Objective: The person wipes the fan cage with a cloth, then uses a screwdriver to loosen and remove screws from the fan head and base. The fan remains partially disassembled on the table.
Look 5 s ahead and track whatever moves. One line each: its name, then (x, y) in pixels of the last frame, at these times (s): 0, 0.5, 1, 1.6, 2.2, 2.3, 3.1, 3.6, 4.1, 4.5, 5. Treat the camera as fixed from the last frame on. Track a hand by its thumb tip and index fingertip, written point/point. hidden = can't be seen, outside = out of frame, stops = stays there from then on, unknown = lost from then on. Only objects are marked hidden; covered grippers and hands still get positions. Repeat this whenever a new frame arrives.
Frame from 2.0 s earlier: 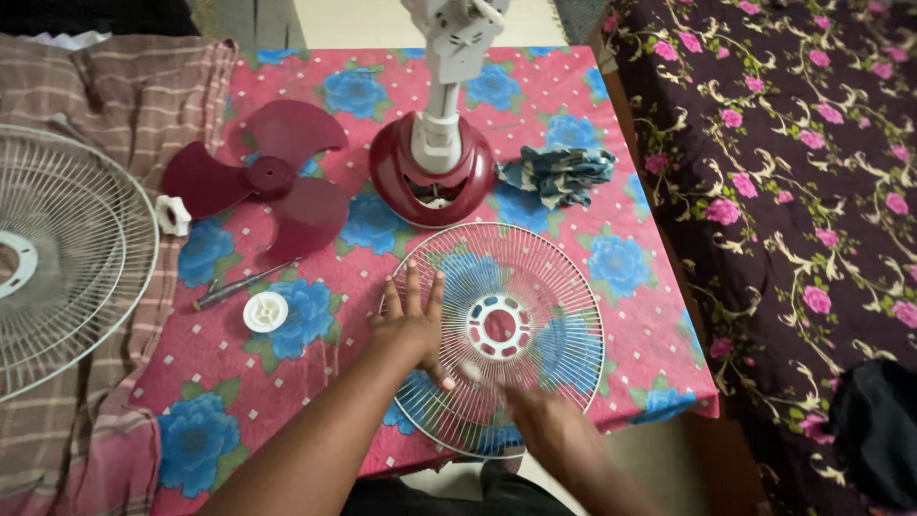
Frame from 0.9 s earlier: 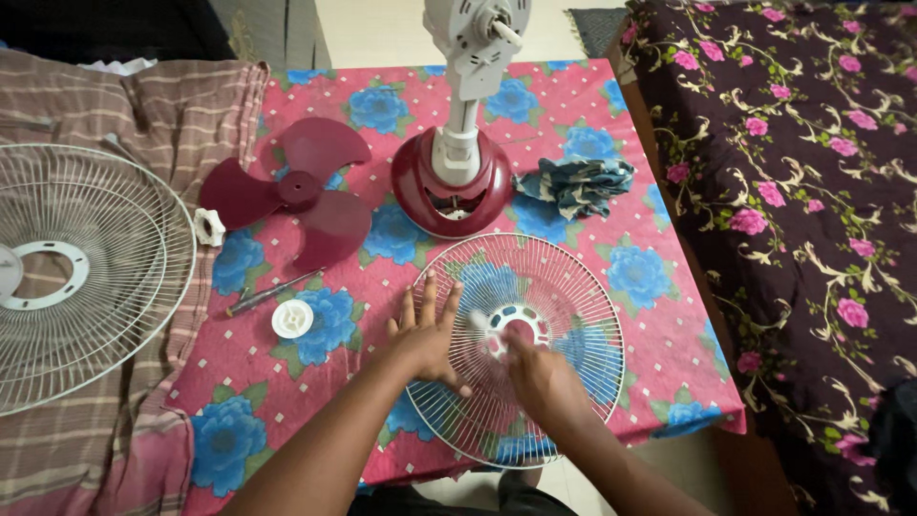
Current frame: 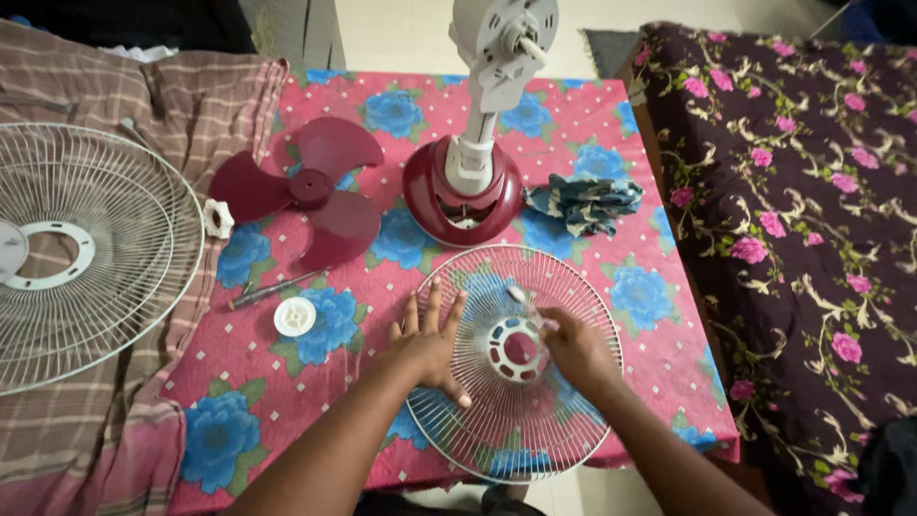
toothbrush: (536, 312) (531, 324) (560, 337) (533, 400) (582, 375) (576, 361) (590, 370) (532, 325) (527, 339) (526, 331) (486, 338)
right hand: (548, 334)/(542, 314) (543, 346)/(538, 326) (564, 351)/(564, 329) (553, 427)/(540, 396) (588, 402)/(590, 380) (583, 381)/(583, 357) (597, 391)/(598, 375) (541, 340)/(533, 325) (538, 361)/(533, 335) (534, 351)/(531, 331) (496, 355)/(493, 336)

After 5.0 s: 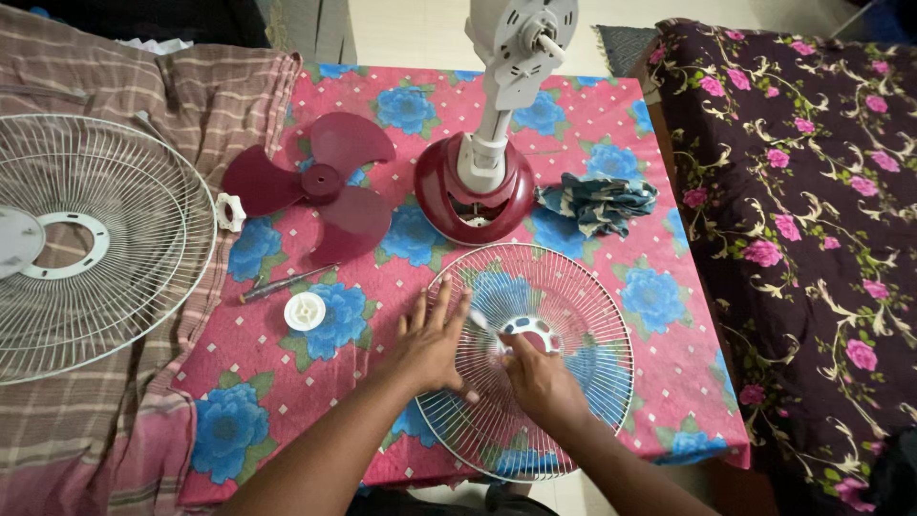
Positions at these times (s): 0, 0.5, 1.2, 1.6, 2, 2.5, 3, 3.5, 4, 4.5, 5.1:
small white wire fan grille: (527, 348) (527, 348) (527, 348) (527, 348) (527, 348) (527, 348) (568, 346) (571, 337) stops
toothbrush: (497, 337) (486, 313) (492, 313) (602, 306) (578, 415) (634, 345) (625, 373) (627, 377) (585, 343) (508, 385) (526, 401)
left hand: (473, 404)/(465, 287) (473, 400)/(432, 288) (475, 400)/(433, 289) (477, 397)/(436, 287) (476, 402)/(437, 288) (481, 407)/(439, 296) (506, 348)/(476, 276) (535, 419)/(528, 336) (499, 404)/(474, 303) stops
right hand: (507, 355)/(504, 335) (503, 326)/(494, 312) (511, 333)/(502, 315) (603, 325)/(606, 306) (585, 442)/(586, 418) (625, 365)/(634, 346) (627, 398)/(631, 377) (629, 410)/(635, 376) (596, 368)/(595, 345) (530, 405)/(510, 374) (546, 416)/(528, 391)

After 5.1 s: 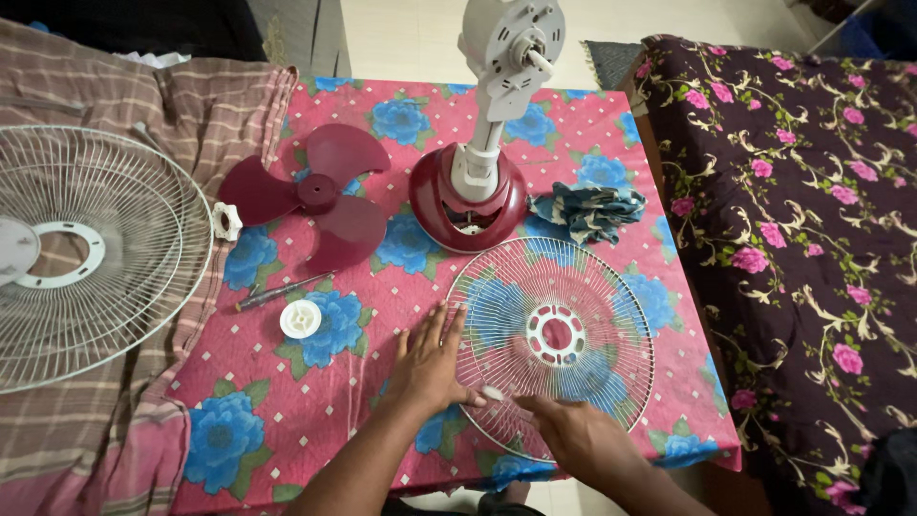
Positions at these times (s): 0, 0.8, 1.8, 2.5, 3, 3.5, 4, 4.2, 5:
small white wire fan grille: (553, 337) (553, 337) (553, 337) (553, 337) (553, 337) (556, 356) (692, 356) (680, 335) (588, 297)
toothbrush: (514, 403) (525, 352) (617, 397) (662, 405) (660, 450) (677, 426) outside (870, 270) (624, 400)
left hand: (483, 409)/(458, 302) (485, 406)/(460, 302) (488, 406)/(460, 301) (493, 410)/(467, 307) (493, 413)/(474, 306) (498, 326)/(478, 317) (620, 376)/(572, 344) (629, 333)/(617, 332) (527, 275)/(537, 241)
right hand: (534, 417)/(517, 393) (544, 373)/(534, 346) (623, 429)/(617, 400) (661, 428)/(668, 407) (651, 448)/(651, 442) (669, 412)/(660, 428) (866, 346)/(825, 344) (849, 301)/(769, 305) (631, 415)/(634, 412)

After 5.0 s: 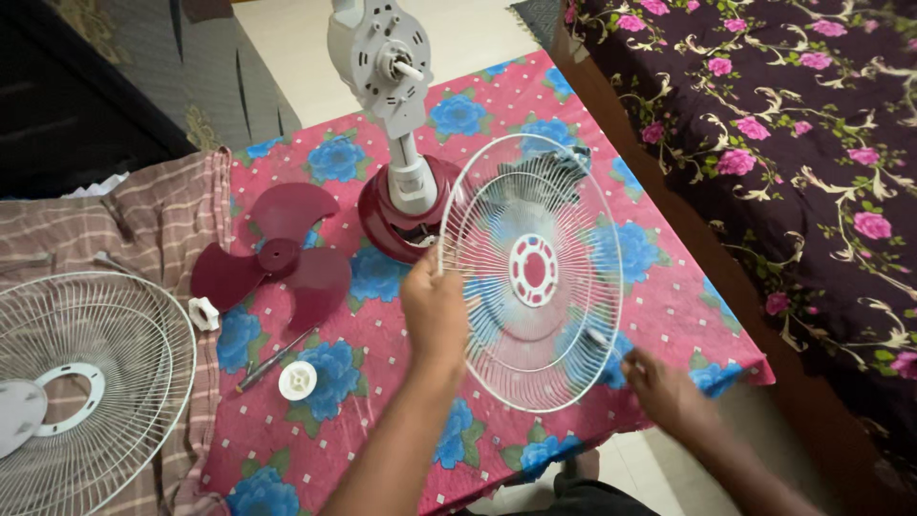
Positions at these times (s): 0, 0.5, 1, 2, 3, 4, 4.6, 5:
small white wire fan grille: (533, 271) (584, 274) (561, 267) (541, 275) (548, 295) (553, 308) (546, 311) (550, 318)
toothbrush: (619, 354) (539, 409) (598, 392) (617, 345) (607, 221) (551, 325) (603, 310) (584, 315)
left hand: (456, 272)/(459, 235) (496, 280)/(500, 232) (474, 286)/(469, 236) (446, 261)/(451, 215) (467, 269)/(474, 221) (467, 283)/(478, 238) (461, 289)/(472, 243) (458, 303)/(466, 251)
right hand: (628, 367)/(634, 362) (551, 429)/(553, 437) (601, 408)/(603, 410) (634, 361)/(637, 348) (610, 224)/(603, 241) (566, 336)/(557, 337) (596, 324)/(598, 329) (589, 326)/(584, 343)

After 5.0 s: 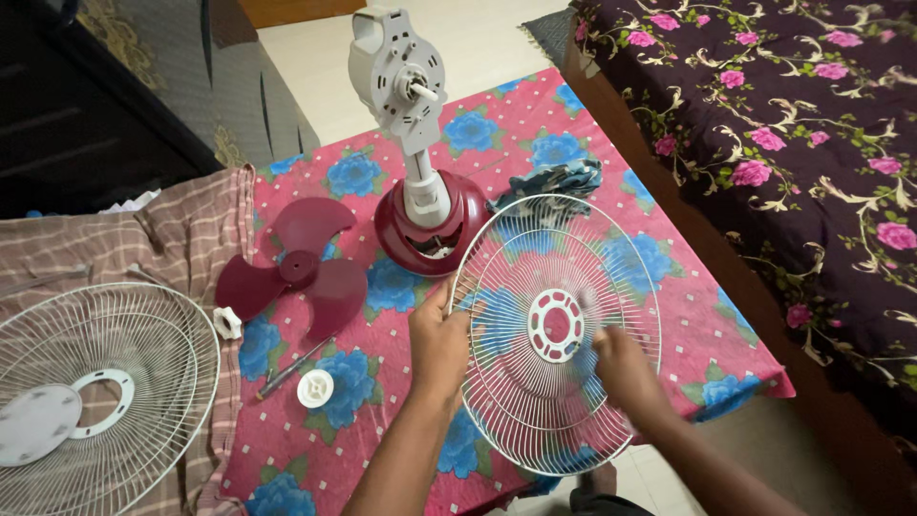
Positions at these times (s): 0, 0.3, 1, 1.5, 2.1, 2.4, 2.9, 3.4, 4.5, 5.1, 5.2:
small white wire fan grille: (556, 327) (556, 339) (535, 363) (532, 358) (501, 347) (439, 305) (317, 232) (195, 258) (20, 327) stops
toothbrush: (595, 324) (600, 328) (590, 368) (655, 336) (613, 341) (572, 295) (474, 236) (452, 255) (460, 190) (408, 164) (412, 171)
fan body with white motor and maroon base: (426, 188) (426, 188) (426, 188) (426, 188) (426, 188) (426, 188) (426, 188) (426, 188) (277, 133) (297, 142) (303, 146)
left hand: (467, 313)/(473, 262) (467, 314)/(473, 279) (429, 340)/(428, 322) (438, 362)/(409, 334) (396, 336)/(392, 322) (315, 300)/(313, 286) (215, 272)/(220, 266) (78, 335)/(54, 319) (352, 204)/(328, 185) (355, 141)/(360, 156) (357, 148)/(364, 164)
right hand: (599, 334)/(596, 351) (597, 339)/(597, 352) (594, 387)/(600, 387) (653, 366)/(670, 337) (620, 363)/(628, 345) (578, 322)/(580, 310) (478, 256)/(476, 243) (456, 273)/(451, 267) (447, 204)/(451, 200) (382, 167)/(395, 170) (384, 174)/(397, 173)

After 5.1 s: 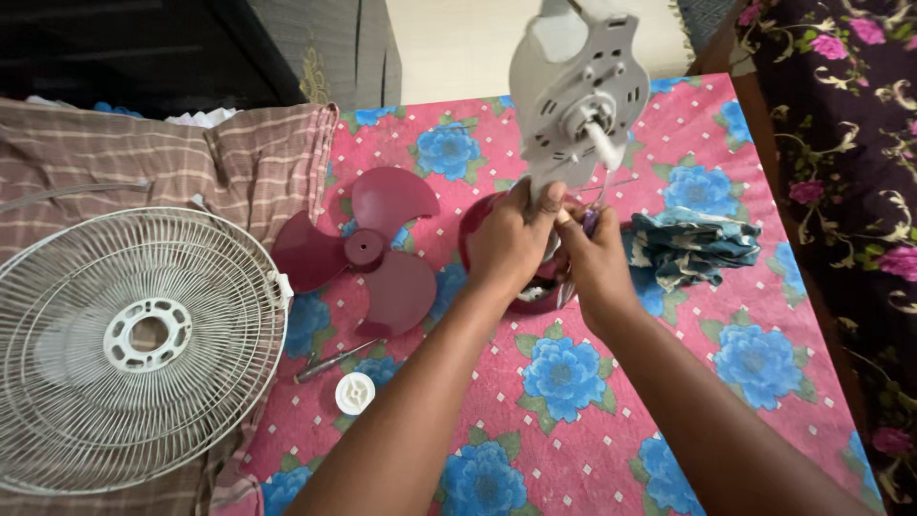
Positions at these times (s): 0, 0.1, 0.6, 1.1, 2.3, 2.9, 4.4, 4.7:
toothbrush: (592, 219) (591, 227) (597, 299) (649, 289) (641, 236) (652, 258) (668, 236) (660, 246)
fan body with white motor and maroon base: (549, 215) (550, 220) (565, 279) (568, 299) (576, 258) (600, 277) (574, 282) (571, 278)
left hand: (562, 191)/(543, 194) (561, 200)/(544, 204) (575, 276)/(566, 280) (572, 254)/(514, 206) (594, 200)/(554, 164) (596, 206)/(559, 171) (600, 214)/(564, 169) (600, 212)/(555, 165)
right hand: (563, 214)/(572, 218) (561, 221)/(571, 221) (575, 292)/(580, 291) (662, 289)/(633, 302) (655, 248)/(658, 248) (661, 283)/(659, 283) (630, 240)/(627, 267) (636, 251)/(618, 277)

